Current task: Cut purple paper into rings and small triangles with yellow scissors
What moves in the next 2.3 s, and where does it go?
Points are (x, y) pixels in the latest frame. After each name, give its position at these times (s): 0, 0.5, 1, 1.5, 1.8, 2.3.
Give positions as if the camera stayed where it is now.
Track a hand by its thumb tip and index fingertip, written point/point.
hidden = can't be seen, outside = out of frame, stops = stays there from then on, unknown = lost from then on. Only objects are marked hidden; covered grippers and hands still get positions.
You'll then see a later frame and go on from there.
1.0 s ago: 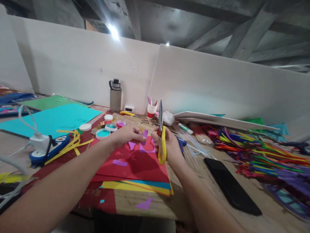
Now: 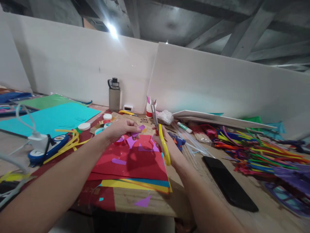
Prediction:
yellow-handled scissors: (160, 135) (153, 142) (153, 143) (153, 141) (157, 137) (161, 134)
small purple paper piece: (141, 128) (136, 125) (136, 126) (136, 124) (141, 123) (147, 129)
left hand: (142, 130)/(137, 134) (137, 127)/(137, 131) (136, 129)/(136, 131) (138, 125)/(134, 128) (144, 123)/(141, 126) (151, 129)/(148, 131)
right hand: (151, 135)/(152, 130) (145, 141)/(151, 148) (144, 143)/(149, 149) (144, 139)/(147, 143) (147, 135)/(149, 131) (148, 134)/(154, 127)

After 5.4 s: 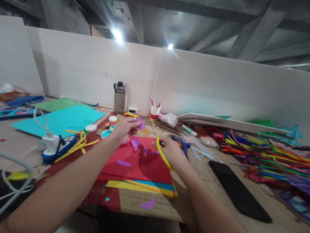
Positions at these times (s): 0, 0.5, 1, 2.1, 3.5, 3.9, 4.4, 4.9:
yellow-handled scissors: (158, 144) (160, 143) (159, 145) (152, 156) hidden hidden (153, 154) (159, 138)
small purple paper piece: (141, 122) (140, 137) (136, 144) (139, 125) (137, 121) stops
left hand: (143, 122)/(138, 123) (141, 140)/(139, 140) (132, 154)/(130, 156) (138, 125)/(137, 127) (139, 121)/(137, 124) (138, 122)/(135, 125) (138, 122)/(135, 123) (139, 120)/(136, 122)
right hand: (154, 142)/(155, 143) (152, 142)/(154, 145) (153, 143)/(155, 146) (144, 142)/(146, 143) (133, 147)/(138, 145) (141, 141)/(141, 142) (159, 159)/(159, 153) (154, 150)/(155, 136)

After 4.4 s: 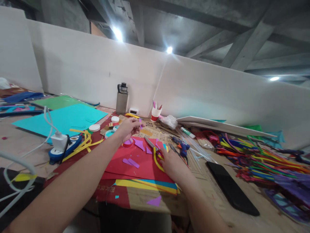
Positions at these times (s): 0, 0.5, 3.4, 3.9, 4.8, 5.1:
yellow-handled scissors: (156, 154) (163, 139) hidden (157, 145) (159, 146) (161, 143)
small purple paper piece: (140, 122) (142, 121) (144, 122) (144, 121) (145, 124) (147, 128)
left hand: (144, 123)/(141, 124) (145, 122)/(142, 123) (147, 123)/(145, 125) (148, 123)/(145, 125) (149, 126)/(144, 128) (150, 127)/(147, 127)
right hand: (163, 159)/(162, 154) (159, 151)/(159, 137) unknown

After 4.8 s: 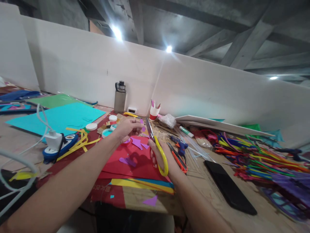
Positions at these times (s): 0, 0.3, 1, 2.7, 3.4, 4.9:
small purple paper piece: (142, 122) (144, 126) (143, 122) (142, 122) (142, 122) (135, 118)
left hand: (145, 125)/(141, 126) (147, 125)/(144, 125) (145, 123)/(142, 126) (146, 123)/(142, 126) (145, 123)/(143, 127) (139, 117)/(137, 119)
right hand: (148, 139)/(151, 149) (150, 137)/(150, 140) (146, 143)/(146, 145) unknown

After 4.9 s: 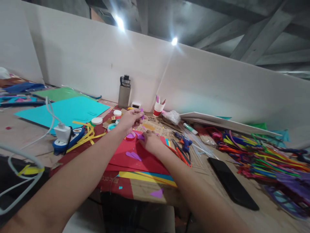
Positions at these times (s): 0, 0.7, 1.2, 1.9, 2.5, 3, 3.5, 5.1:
large pointed purple paper scrap: (140, 136) (155, 124) (155, 130) (153, 122) (153, 122) (154, 122) (154, 123) (152, 120)
left hand: (145, 112)/(143, 113) (154, 123)/(151, 125) (155, 127)/(153, 129) (154, 123)/(150, 121) (153, 121)/(148, 121) (155, 122)/(150, 121) (154, 121)/(151, 122) (156, 121)/(153, 122)
right hand: (139, 140)/(142, 137) (158, 124)/(155, 124) (155, 124)/(153, 123) (160, 123)/(158, 125) (160, 120)/(158, 123) (155, 125)/(155, 127) unknown

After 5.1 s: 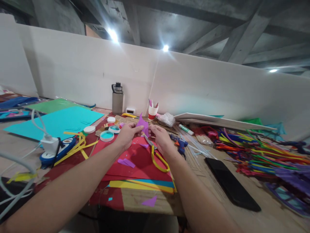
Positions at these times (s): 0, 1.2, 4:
yellow-handled scissors: (155, 154) hidden (155, 146)
large pointed purple paper scrap: (142, 125) (136, 119) (139, 122)
left hand: (146, 126)/(144, 127) (138, 121)/(135, 122) (140, 122)/(139, 123)

